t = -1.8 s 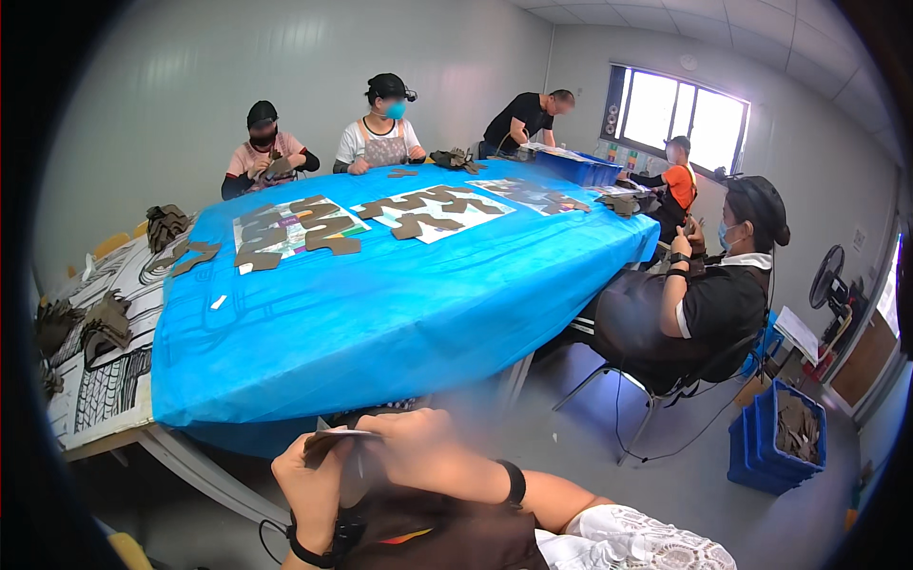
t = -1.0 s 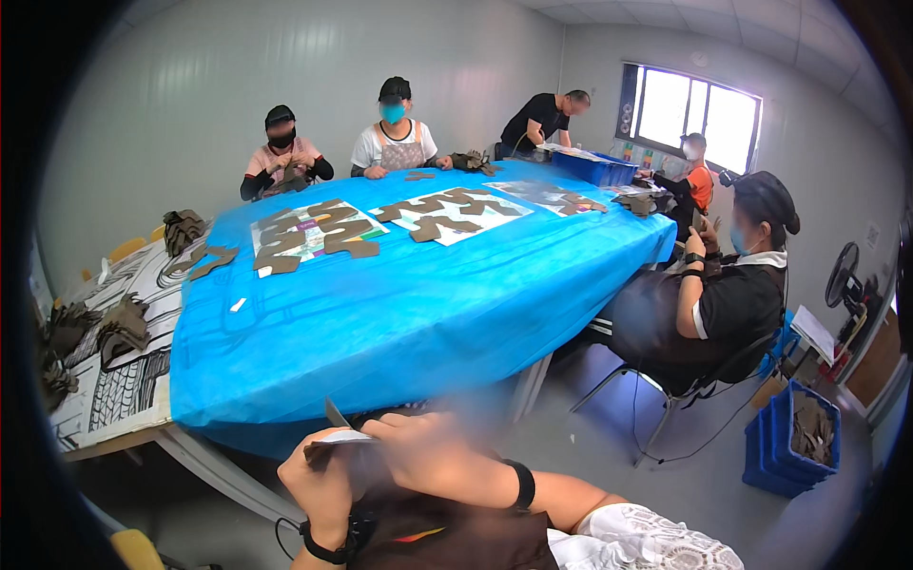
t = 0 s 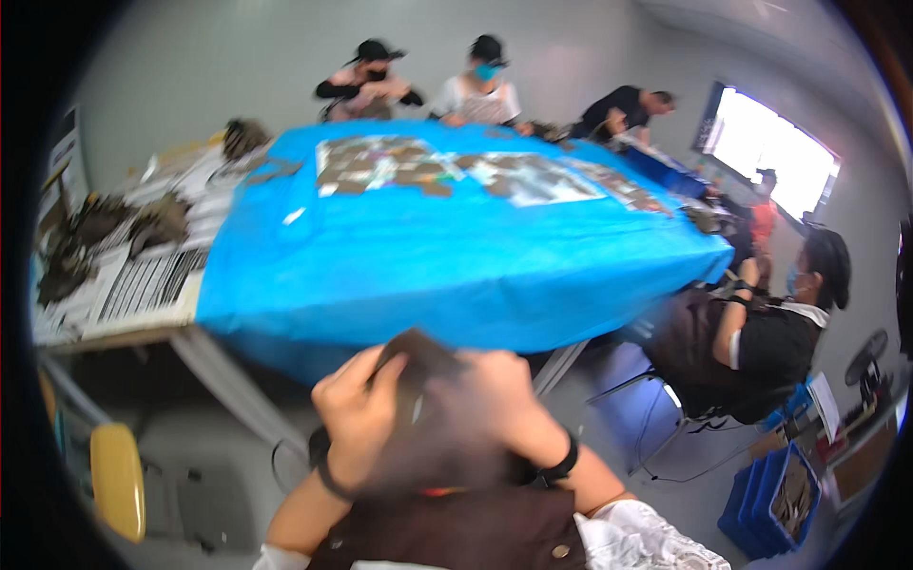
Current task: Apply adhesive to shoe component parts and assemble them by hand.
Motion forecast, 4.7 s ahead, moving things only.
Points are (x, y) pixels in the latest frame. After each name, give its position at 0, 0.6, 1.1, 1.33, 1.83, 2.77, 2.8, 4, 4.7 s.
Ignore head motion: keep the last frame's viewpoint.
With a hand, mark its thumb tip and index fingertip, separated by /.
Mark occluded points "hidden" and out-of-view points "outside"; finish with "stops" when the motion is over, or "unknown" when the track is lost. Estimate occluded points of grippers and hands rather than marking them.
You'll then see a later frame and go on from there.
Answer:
brown leather shoe upper piece: (422, 396) (426, 385) (440, 366) (434, 360) (431, 409) (380, 399) (381, 398) (383, 376) (385, 383)
left hand: (398, 357)/(392, 346) (359, 329)/(385, 330) (391, 368)/(374, 355) (386, 367)/(382, 362) (428, 437)/(428, 431) (390, 395)/(400, 392) (389, 394)/(400, 392) (370, 373)/(402, 391) (372, 384)/(402, 391)
right hand: (433, 381)/(446, 370) (429, 389)/(493, 393) (460, 364)/(460, 343) (490, 373)/(473, 313) (472, 408)/(443, 393) (446, 431)/(429, 417) (444, 431)/(426, 415) (438, 404)/(455, 402) (450, 405)/(453, 406)

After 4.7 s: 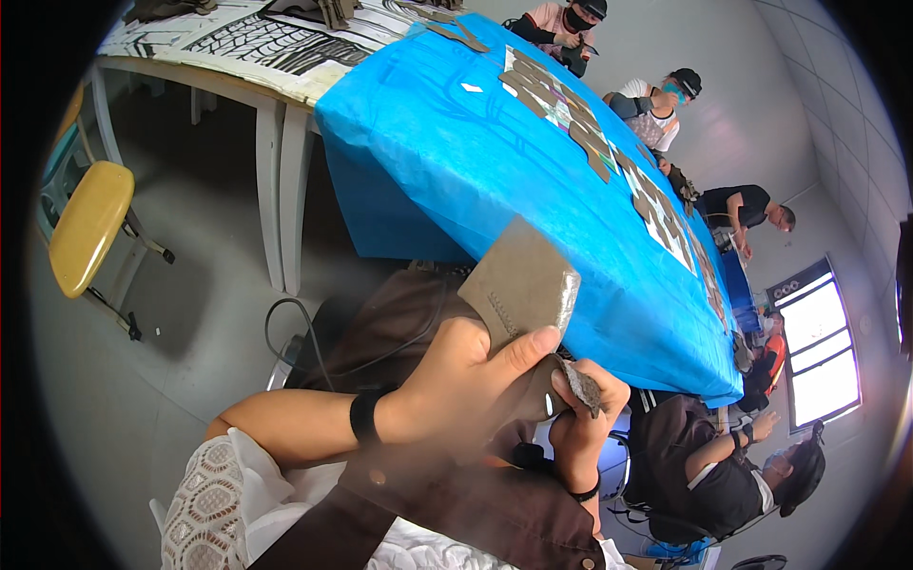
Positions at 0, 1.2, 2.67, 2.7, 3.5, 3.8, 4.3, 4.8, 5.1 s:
brown leather shoe upper piece: (524, 325) (517, 338) (566, 325) (566, 325) (555, 328) (537, 338) (535, 371) (530, 381) (527, 385)
left hand: (548, 329)/(545, 346) (533, 400)/(538, 353) (531, 388)/(510, 375) (532, 386)/(514, 373) (534, 369)/(503, 384) (540, 357)/(531, 331) (554, 332)/(546, 311) (553, 345)/(542, 327) (549, 349)/(541, 326)
right hand: (561, 382)/(558, 383) (556, 390)/(557, 390) (586, 365)/(585, 368) (587, 364)/(585, 368) (584, 352)/(579, 359) (573, 361)/(576, 360) (570, 365)/(576, 368) (564, 377)/(565, 360) (561, 378)/(561, 363)

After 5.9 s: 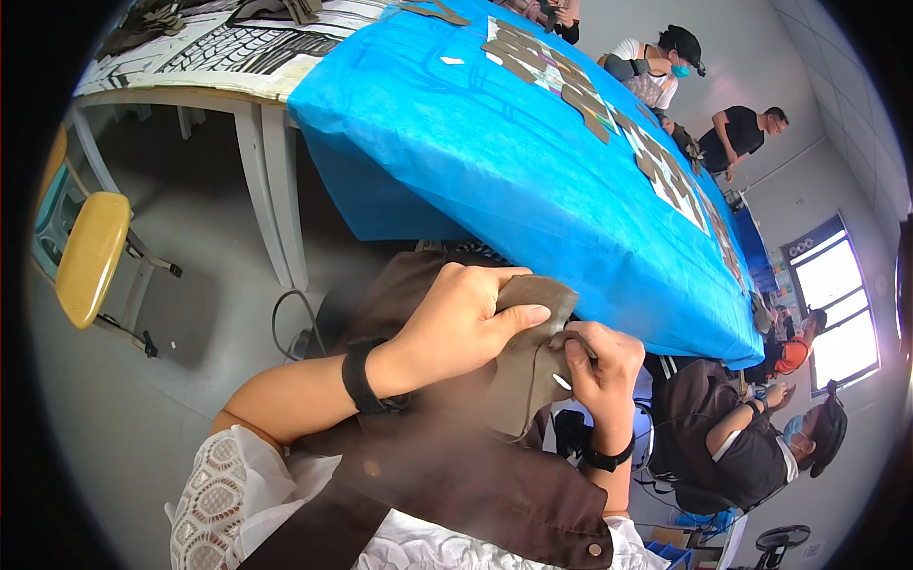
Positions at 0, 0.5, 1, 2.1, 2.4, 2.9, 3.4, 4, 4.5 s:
left hand: (542, 313)/(537, 298) (531, 311)/(524, 295) (550, 325)/(550, 306) (535, 317)/(526, 306) (541, 321)/(522, 311) (541, 323)/(524, 310) (540, 326)/(534, 308) stops
right hand: (569, 343)/(571, 336) (552, 378)/(545, 372) (566, 348)/(573, 347) (564, 331)/(588, 357) (561, 334)/(587, 355) (561, 332)/(584, 350) (559, 329)/(579, 346) (554, 328)/(572, 346) (562, 329)/(571, 326)

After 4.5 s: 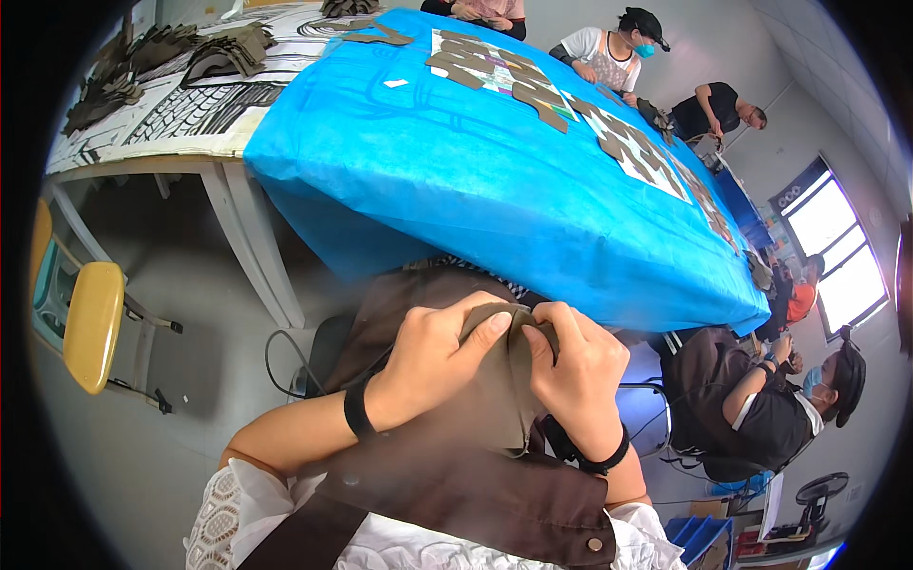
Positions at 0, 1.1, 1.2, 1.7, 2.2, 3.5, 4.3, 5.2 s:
brown leather shoe upper piece: (505, 373) (491, 388) (495, 388) (497, 395) (504, 387) (516, 393) (513, 394) (507, 396)
left hand: (504, 319)/(505, 312) (489, 326)/(489, 330) (494, 323)/(492, 326) (499, 328)/(499, 329) (495, 320)/(495, 319) (511, 325)/(511, 321) (508, 329)/(508, 324) (504, 334)/(508, 329)
right hand: (533, 327)/(541, 323) (517, 356)/(515, 353) (522, 352)/(518, 348) (520, 365)/(516, 356) (522, 366)/(524, 355) (539, 340)/(548, 338) (537, 345)/(541, 335) (528, 342)/(534, 333)

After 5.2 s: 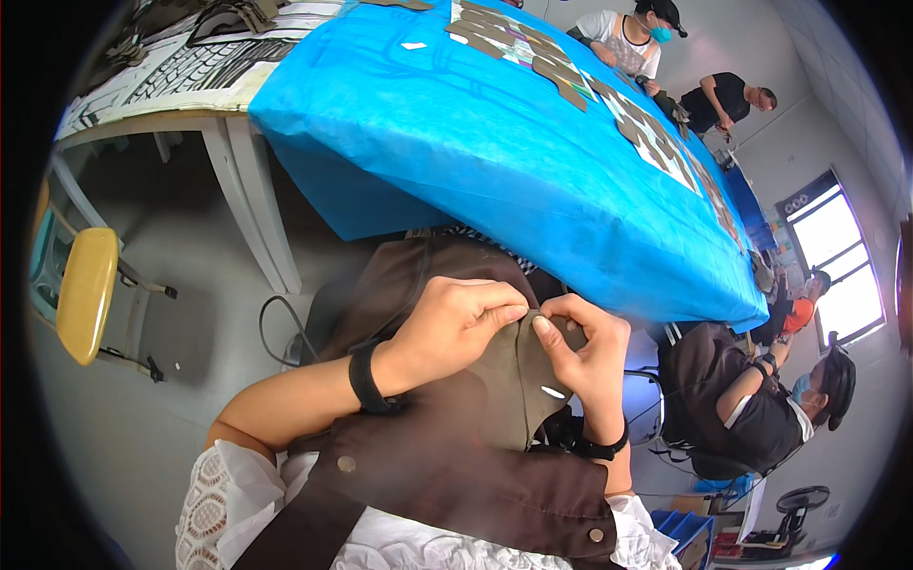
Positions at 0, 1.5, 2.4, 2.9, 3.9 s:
brown leather shoe upper piece: (516, 376) (513, 378) (538, 329) (545, 334) (529, 324)
left hand: (518, 310)/(522, 305) (515, 328)/(512, 320) (542, 282)/(532, 285) (553, 271)/(527, 290) (543, 313)/(541, 294)
right hand: (541, 320)/(548, 312) (532, 322)/(538, 315) (565, 287)/(565, 280) (562, 302)/(562, 293) (565, 294)/(574, 280)

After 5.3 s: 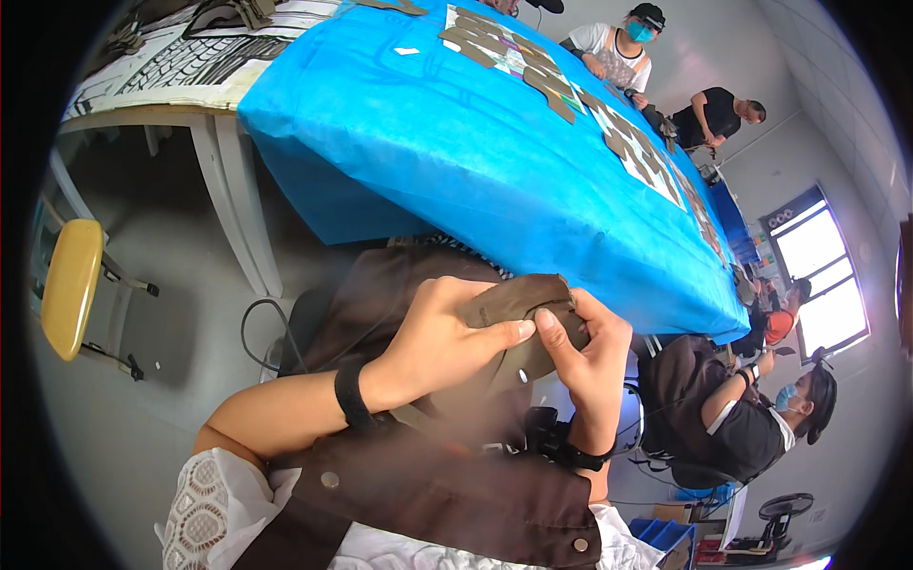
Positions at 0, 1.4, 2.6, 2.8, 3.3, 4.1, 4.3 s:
brown leather shoe upper piece: (511, 349) (507, 359) (482, 329) (468, 336) (454, 322) (468, 332) (464, 335)
left hand: (525, 326)/(521, 313) (530, 352)/(514, 337) (532, 353)/(527, 312) (512, 359)/(506, 327) (492, 326)/(488, 291) (501, 342)/(499, 298) (498, 341)/(503, 297)
right hand: (540, 315)/(549, 302) (552, 310)/(554, 307) (547, 239)/(550, 224) (514, 235)/(510, 230) (513, 231)/(515, 226) (522, 237)/(524, 228) (522, 233)/(526, 227)

